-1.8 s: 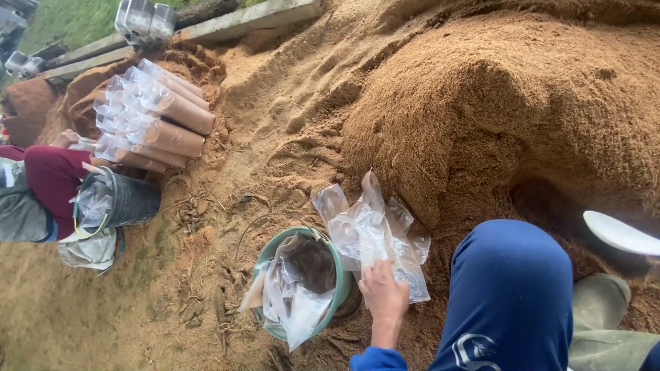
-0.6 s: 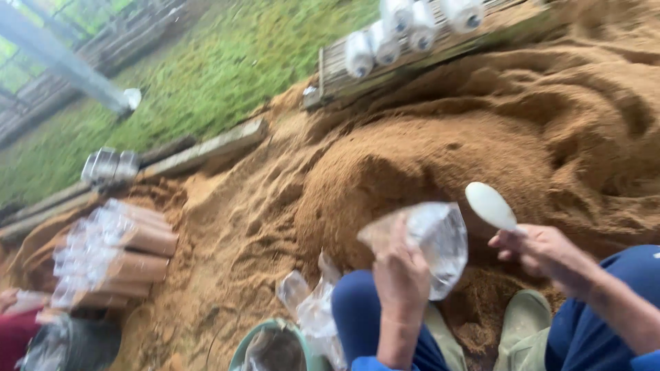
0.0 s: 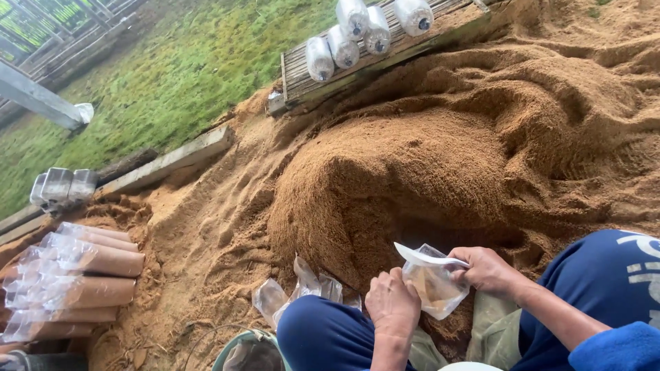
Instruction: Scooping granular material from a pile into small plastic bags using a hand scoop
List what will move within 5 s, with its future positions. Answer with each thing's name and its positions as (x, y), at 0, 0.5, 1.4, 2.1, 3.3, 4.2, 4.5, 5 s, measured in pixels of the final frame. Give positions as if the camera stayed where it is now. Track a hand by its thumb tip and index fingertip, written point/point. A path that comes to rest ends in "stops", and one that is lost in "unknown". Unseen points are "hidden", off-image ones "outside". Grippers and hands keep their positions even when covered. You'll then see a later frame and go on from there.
white plastic scoop: (428, 259) (410, 261) (425, 254) (445, 238) (448, 266) (416, 241) (422, 236) (448, 228)
clear plastic bag: (433, 285) (432, 302) (435, 302) (434, 295) (430, 297) (439, 282) (435, 281) (433, 288)
left hand: (407, 284)/(396, 280) (399, 298)/(401, 296) (409, 297)/(414, 287) (409, 283)/(412, 288) (410, 298)/(404, 280) (412, 290)/(410, 272) (405, 285)/(409, 268) (403, 287)/(412, 270)
right hand: (453, 277)/(449, 277) (444, 279)/(437, 282) (456, 270)/(448, 273) (462, 245)/(469, 264) (468, 269)/(472, 283) (419, 241)/(420, 247) (435, 240)/(432, 241) (471, 234)/(462, 234)

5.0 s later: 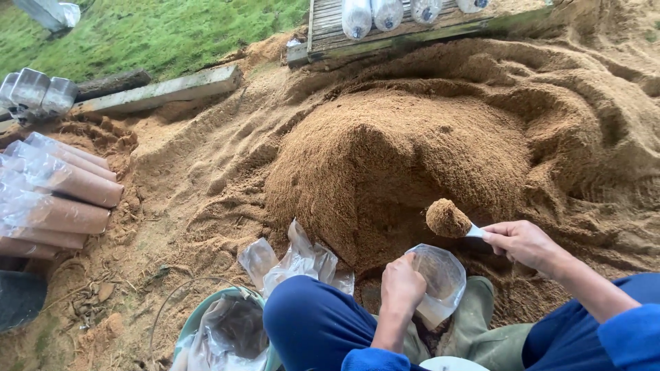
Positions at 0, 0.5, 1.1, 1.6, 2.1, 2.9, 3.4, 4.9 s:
white plastic scoop: (464, 227) (448, 261) (476, 238) (471, 262) (446, 244) (481, 228) (447, 267) (454, 287)
clear plastic bag: (438, 282) (436, 288) (432, 283) (428, 270) (440, 267) (439, 280) (440, 286) (448, 296)
left hand: (408, 276)/(419, 261) (409, 279)/(415, 266) (405, 280)/(408, 265) (405, 270)/(403, 257) (408, 274)/(411, 253) (412, 279)/(417, 256) (418, 277)/(423, 269) (421, 292)/(429, 280)
right hand: (487, 237)/(476, 235) (481, 272)/(480, 270) (502, 248)/(495, 257) (489, 270)/(490, 278) (450, 247)/(446, 248) (502, 239)/(489, 238) (482, 282)/(473, 280) (485, 287)/(481, 297)

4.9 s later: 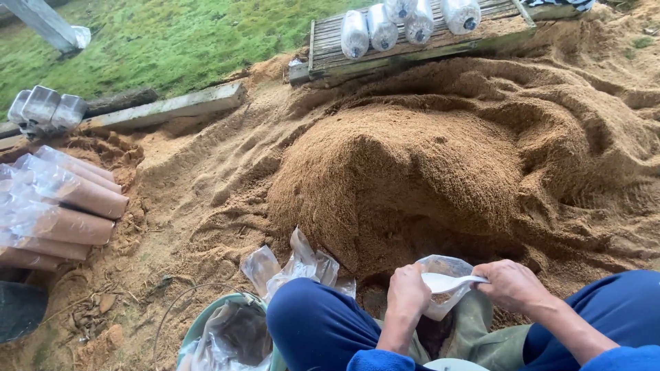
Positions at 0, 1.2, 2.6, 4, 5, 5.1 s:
white plastic scoop: (448, 282) (474, 247) (465, 225) (456, 248) (428, 246) (430, 244)
clear plastic bag: (442, 291) (454, 272) (442, 273) (443, 277) (438, 266) (439, 267)
left hand: (416, 287)/(424, 276) (419, 275)/(424, 264) (410, 271)/(416, 257) (412, 286)/(417, 274) (412, 275)/(415, 266) (410, 278)/(413, 264)
right hand: (477, 281)/(474, 291) (493, 255)/(489, 260) (490, 233)/(481, 233) (476, 252)/(477, 263) (436, 248)/(434, 253) (440, 247)/(438, 252)

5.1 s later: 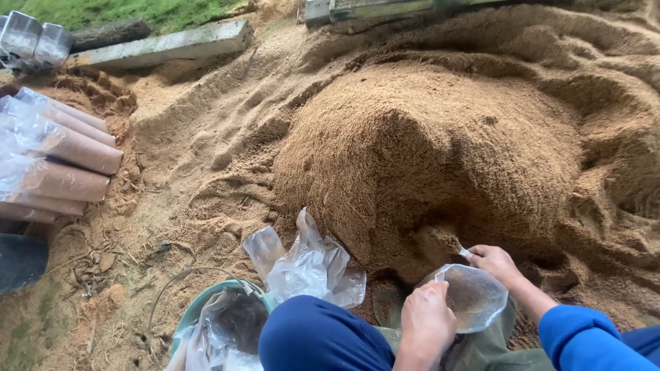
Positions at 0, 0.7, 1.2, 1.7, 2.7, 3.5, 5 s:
white plastic scoop: (458, 249) (510, 268) (473, 301) (469, 316) (468, 331) (468, 332) (471, 343)
clear plastic bag: (474, 299) (466, 313) (462, 321) (462, 323) (465, 329) (467, 337) (463, 342)
left hand: (437, 308)/(442, 288) (430, 315)/(437, 289) (431, 311)/(440, 304) (430, 325)/(437, 307) (432, 331)/(438, 325) (431, 341)/(459, 312) (431, 324)/(435, 314)
right hand: (470, 256)/(467, 259) (538, 285)/(527, 281) (506, 314)/(504, 307) (507, 314)/(510, 320) (510, 335)/(513, 326) (515, 340)/(505, 333) (487, 353)/(507, 351)

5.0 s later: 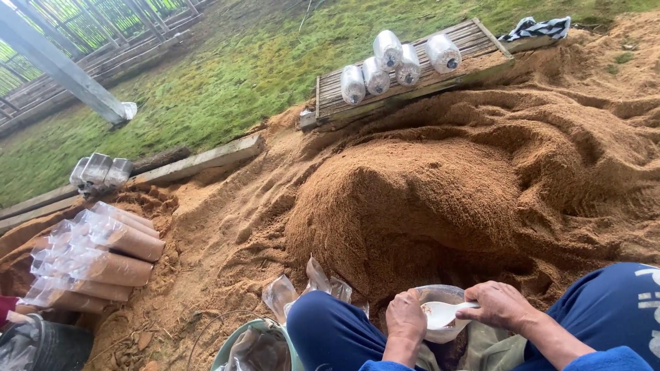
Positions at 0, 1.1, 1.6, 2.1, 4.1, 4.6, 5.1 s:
white plastic scoop: (444, 312) (444, 297) (442, 294) (441, 296) (453, 262) (438, 259) (444, 259)
clear plastic bag: (440, 315) (444, 313) (443, 310) (443, 309) hidden hidden (451, 307)
right hand: (457, 316)/(474, 313) (480, 299)/(473, 301) (478, 296)/(468, 295) (474, 297)/(467, 296) (469, 267)/(467, 269) (445, 260)/(441, 261) (458, 263)/(450, 266)

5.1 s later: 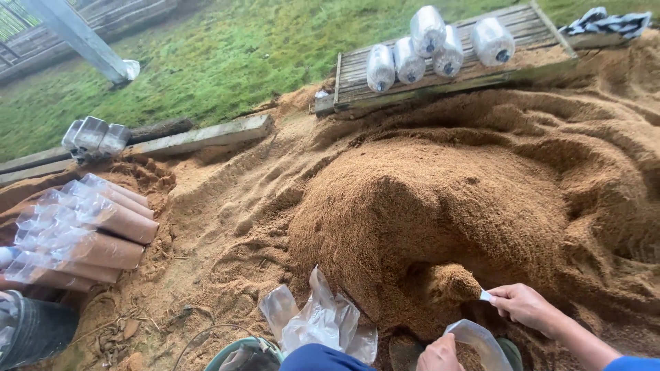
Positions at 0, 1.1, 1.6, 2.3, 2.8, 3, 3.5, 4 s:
white plastic scoop: (474, 291) (484, 340) (479, 306) (464, 283) (462, 290) (473, 291) (498, 330) (478, 344)
clear plastic bag: (476, 347) outside (479, 363) (479, 357) (478, 354) (476, 356) outside (471, 367)
left hand: (445, 350)/(447, 346) outside/(446, 340) (443, 364)/(445, 354) unknown
right hand: (491, 299)/(481, 299) (524, 354)/(516, 350) (510, 318)/(502, 323) (471, 289)/(466, 287) (477, 299)/(470, 296) (491, 302)/(480, 300) (524, 346)/(508, 344) (507, 364)/(507, 355)

